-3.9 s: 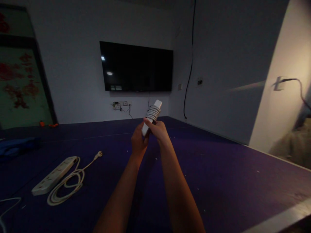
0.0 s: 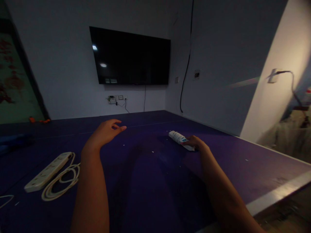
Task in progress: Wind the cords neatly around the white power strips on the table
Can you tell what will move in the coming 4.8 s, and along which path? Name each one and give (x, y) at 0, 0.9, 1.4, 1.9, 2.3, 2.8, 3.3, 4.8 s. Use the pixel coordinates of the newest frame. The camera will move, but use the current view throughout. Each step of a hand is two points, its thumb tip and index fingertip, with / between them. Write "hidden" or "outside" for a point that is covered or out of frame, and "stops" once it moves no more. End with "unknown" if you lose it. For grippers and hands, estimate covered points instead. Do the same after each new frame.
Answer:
left hand: (126, 127)/(122, 124) (126, 128)/(123, 125) (105, 123)/(101, 121) (90, 148)/(77, 147) (78, 161)/(64, 164) (73, 169)/(65, 173) (73, 171)/(56, 163) unknown

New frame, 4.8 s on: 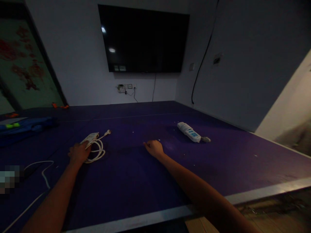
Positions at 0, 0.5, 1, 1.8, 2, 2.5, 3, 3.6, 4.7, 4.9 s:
white power strip with red switch: hidden (114, 141) (127, 145) (127, 145) (127, 144) (122, 144) stops
right hand: (144, 144)/(147, 149) (146, 142)/(147, 145) (141, 147)/(137, 143) (144, 146)/(144, 146) (148, 145)/(148, 144) (151, 146)/(149, 145) (151, 149)/(150, 152) (149, 150)/(148, 150) (148, 145)/(145, 146) (148, 146)/(144, 145)

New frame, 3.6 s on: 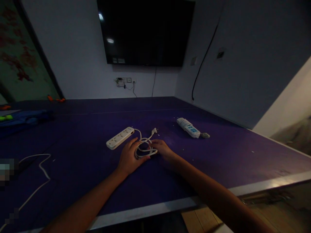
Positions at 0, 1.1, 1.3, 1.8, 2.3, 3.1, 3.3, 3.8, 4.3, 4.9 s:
left hand: (149, 157)/(142, 142) (138, 143)/(134, 138) (137, 142)/(134, 139) (138, 143)/(134, 139) (140, 145)/(135, 141) (140, 147)/(135, 143) (140, 147)/(135, 144) (137, 143)/(134, 138) (134, 142)/(136, 143) (129, 137)/(131, 137)
right hand: (148, 145)/(148, 145) (148, 139)/(145, 141) (147, 141)/(144, 140) (147, 141)/(143, 141) (146, 142)/(145, 142) (145, 145)/(147, 144) (145, 146)/(148, 144) (149, 142)/(150, 141) (154, 139)/(157, 141) (153, 141)/(153, 141)

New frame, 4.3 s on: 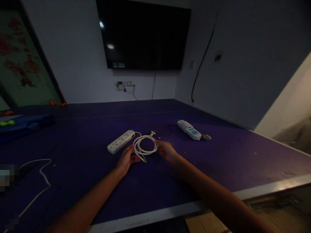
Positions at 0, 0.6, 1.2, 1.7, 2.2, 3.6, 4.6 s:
left hand: (134, 145)/(137, 146) (130, 140)/(131, 140) (140, 148)/(137, 142) (139, 147)/(139, 143) (142, 151)/(141, 148) (140, 152)/(141, 150) (141, 153)/(142, 152)
right hand: (155, 142)/(158, 144) (154, 144)/(153, 144) (152, 145)/(152, 138) (161, 136)/(160, 141) unknown

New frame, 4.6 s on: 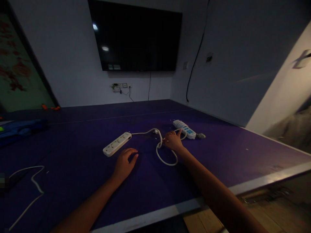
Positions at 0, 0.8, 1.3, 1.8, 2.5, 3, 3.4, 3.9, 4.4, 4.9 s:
left hand: (137, 155)/(139, 153) (160, 134)/(160, 138) (113, 106)/(116, 107) unknown
right hand: (164, 140)/(165, 142) (165, 135)/(167, 139) (171, 134)/(174, 136) (173, 136)/(176, 138) (126, 125)/(134, 129) (140, 124)/(142, 127) (157, 119)/(158, 120) (163, 117)/(164, 118) (165, 122)/(166, 118) (141, 101)/(140, 100)

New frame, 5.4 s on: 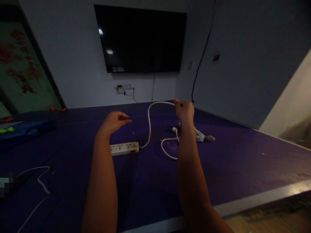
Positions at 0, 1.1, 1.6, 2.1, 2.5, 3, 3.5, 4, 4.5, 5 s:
white power strip with red switch: (121, 149) (118, 135) (87, 113) (95, 111) (105, 109) (116, 109) (106, 105) (76, 116) (83, 123) (120, 124)
left hand: (132, 124)/(130, 120) (125, 137)/(123, 133) (93, 104)/(84, 106) unknown
right hand: (175, 100)/(174, 109) (181, 95)/(175, 104) (160, 108)/(159, 116) (142, 131)/(139, 129) (137, 116)/(137, 105) (133, 117)/(133, 109) (131, 128)/(125, 127) (123, 131)/(118, 132) (116, 126)/(109, 123) (138, 109)/(135, 104)

